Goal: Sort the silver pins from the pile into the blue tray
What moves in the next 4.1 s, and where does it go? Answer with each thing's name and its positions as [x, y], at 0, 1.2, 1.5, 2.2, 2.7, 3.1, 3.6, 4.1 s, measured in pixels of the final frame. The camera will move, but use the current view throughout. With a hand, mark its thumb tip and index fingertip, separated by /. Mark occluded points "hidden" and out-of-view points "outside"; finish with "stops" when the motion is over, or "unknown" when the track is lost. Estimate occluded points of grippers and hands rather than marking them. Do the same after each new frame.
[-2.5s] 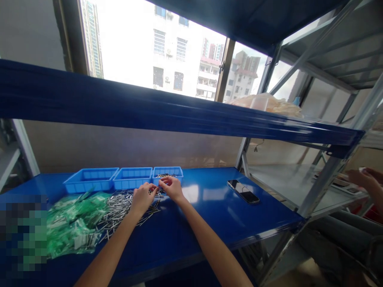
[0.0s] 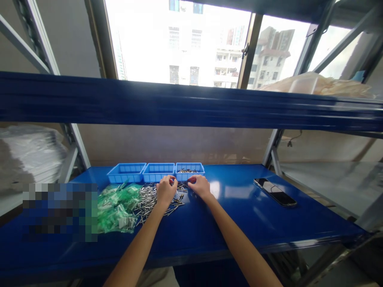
silver pin: [186, 183] [184, 171] [184, 172] hidden hidden hidden hidden hidden
silver pin: hidden hidden hidden hidden hidden [182, 187] [181, 184] [185, 176]
left hand: [176, 179]/[176, 179] [181, 175]/[180, 176] [172, 172]/[172, 172] [174, 176]/[177, 177] [175, 181]/[176, 180] [179, 188]/[182, 187] [176, 185]/[181, 185] [176, 181]/[178, 178]
right hand: [189, 183]/[187, 180] [186, 170]/[184, 172] [185, 172]/[184, 174] [190, 170]/[189, 167] [181, 188]/[184, 185] [183, 189]/[183, 185] [184, 183]/[184, 184] [186, 175]/[186, 178]

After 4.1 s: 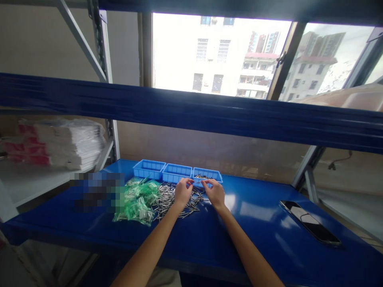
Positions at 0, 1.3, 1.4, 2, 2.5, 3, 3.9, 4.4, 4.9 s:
left hand: [192, 184]/[194, 182] [195, 183]/[196, 182] [195, 183]/[195, 182] [194, 182]/[194, 183] [197, 183]/[194, 184] [192, 181]/[194, 182] [195, 185]/[195, 186] [194, 185]/[195, 187] [197, 187]/[197, 189]
right hand: [203, 181]/[202, 184] [202, 179]/[199, 180] [203, 178]/[200, 179] [205, 180]/[204, 176] [201, 186]/[199, 187] [196, 190]/[195, 189] [197, 193]/[203, 190] [201, 193]/[200, 190] [201, 191]/[199, 190]

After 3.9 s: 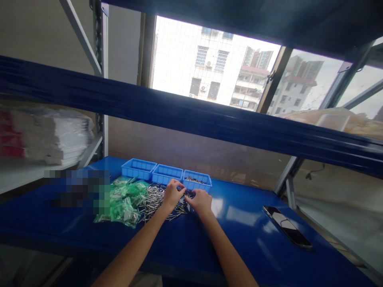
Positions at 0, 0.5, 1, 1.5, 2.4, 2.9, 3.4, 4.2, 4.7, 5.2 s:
left hand: [184, 187]/[184, 189] [184, 188]/[185, 190] [186, 189]/[187, 191] [184, 189]/[186, 189] [183, 187]/[185, 187] [182, 183]/[182, 183] [182, 181]/[182, 182] [182, 179]/[181, 180] [185, 179]/[183, 182] [184, 180]/[185, 181]
right hand: [186, 196]/[192, 193] [190, 196]/[189, 192] [191, 194]/[189, 192] [190, 193]/[188, 192] [186, 199]/[191, 195] [186, 221]/[186, 192] [183, 203]/[184, 194] [186, 192]/[187, 193] [188, 190]/[189, 192] [190, 190]/[191, 191]

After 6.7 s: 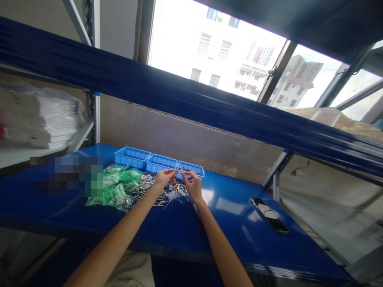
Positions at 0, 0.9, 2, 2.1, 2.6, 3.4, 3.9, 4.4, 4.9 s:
silver pin: [183, 173] [195, 172] hidden hidden hidden hidden hidden hidden hidden
silver pin: hidden hidden hidden hidden hidden hidden hidden [183, 188] [187, 174]
right hand: [184, 173]/[182, 175] [197, 169]/[195, 172] [192, 186]/[200, 193] [190, 186]/[199, 194] [184, 196]/[183, 191] [185, 185]/[183, 185] [188, 182]/[190, 186] [184, 190]/[185, 190] [187, 174]/[187, 175]

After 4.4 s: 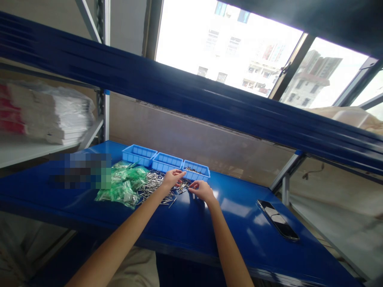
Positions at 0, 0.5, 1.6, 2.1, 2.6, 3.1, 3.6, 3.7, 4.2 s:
silver pin: [188, 187] [192, 173] [192, 171] [194, 171] hidden hidden hidden hidden hidden
silver pin: hidden hidden hidden hidden hidden hidden [181, 191] [181, 189] [189, 174]
left hand: [187, 172]/[184, 173] [188, 172]/[187, 174] [191, 173]/[189, 176] [192, 174]/[191, 176] [182, 168]/[183, 168] stops
right hand: [189, 189]/[190, 189] [193, 173]/[193, 174] [193, 170]/[191, 171] [193, 171]/[192, 172] [192, 181]/[191, 181] [192, 177]/[192, 174] [181, 193]/[180, 190] [182, 192]/[180, 191] [189, 174]/[187, 173]

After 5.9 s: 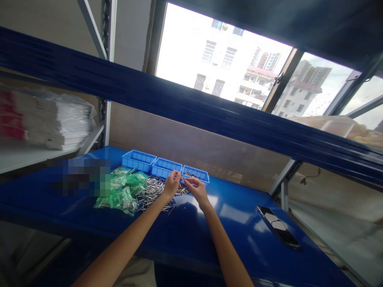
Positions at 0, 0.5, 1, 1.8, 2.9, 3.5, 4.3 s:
silver pin: [184, 179] [188, 176] [194, 178] hidden hidden hidden hidden
silver pin: hidden hidden hidden hidden [186, 186] [185, 183] [196, 177]
left hand: [181, 173]/[181, 178] [184, 174]/[183, 178] [183, 176]/[183, 175] [180, 177]/[181, 175] [180, 180]/[181, 177] [184, 176]/[183, 182] [188, 179]/[183, 189]
right hand: [185, 181]/[183, 181] [189, 177]/[187, 177] [195, 177]/[194, 178] [183, 192]/[185, 186] [187, 185]/[187, 186] [186, 182]/[184, 184] [197, 176]/[195, 177]

